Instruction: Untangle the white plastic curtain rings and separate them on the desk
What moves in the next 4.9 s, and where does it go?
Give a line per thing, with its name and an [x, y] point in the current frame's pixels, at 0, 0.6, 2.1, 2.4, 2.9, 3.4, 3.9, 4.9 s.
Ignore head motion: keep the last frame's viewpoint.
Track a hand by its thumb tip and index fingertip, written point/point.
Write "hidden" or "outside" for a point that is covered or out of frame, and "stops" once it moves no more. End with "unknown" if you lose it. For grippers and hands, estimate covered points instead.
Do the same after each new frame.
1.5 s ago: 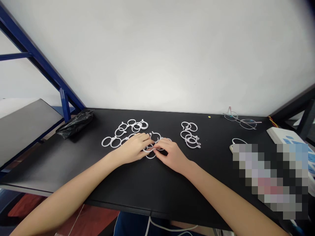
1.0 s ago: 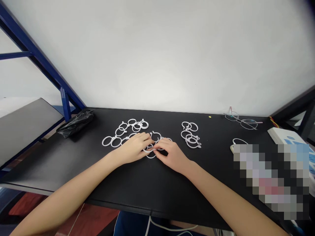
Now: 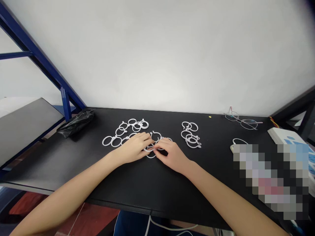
right hand: [156, 150]/[153, 152] [156, 150]/[153, 152] [152, 158]/[148, 154] stops

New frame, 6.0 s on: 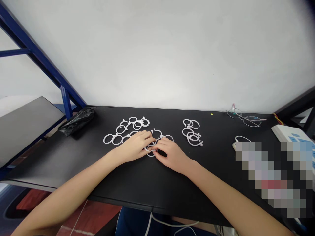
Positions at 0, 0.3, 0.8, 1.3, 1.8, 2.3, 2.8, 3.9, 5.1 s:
white plastic curtain ring: [150, 147] [150, 147] [150, 147] [151, 146] [151, 146] [151, 146] [150, 146] [151, 144] [140, 123]
left hand: [154, 147]/[155, 144] [154, 147]/[155, 143] [152, 146]/[156, 143] [153, 147]/[155, 144] [153, 147]/[154, 145] [153, 147]/[155, 144] [152, 147]/[154, 145] [156, 149]/[159, 142] [136, 130]/[140, 129]
right hand: [155, 151]/[152, 153] [155, 151]/[152, 153] [155, 150]/[151, 153] [157, 148]/[153, 151] [157, 148]/[153, 150] [157, 149]/[153, 150] [157, 148]/[152, 151] [158, 144]/[155, 146] [161, 143]/[157, 146]

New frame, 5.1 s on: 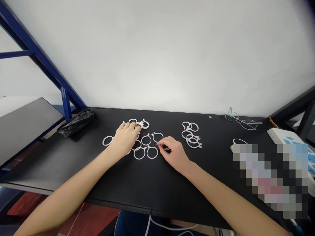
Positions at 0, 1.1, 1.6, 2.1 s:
white plastic curtain ring: [139, 125] [147, 124] stops
white plastic curtain ring: [152, 153] [154, 156] [156, 160] [156, 160]
white plastic curtain ring: [146, 140] [148, 142] [150, 147] [151, 145]
left hand: [136, 132]/[139, 130] [151, 144]/[152, 140] [150, 142]/[150, 143] [151, 140]/[152, 141]

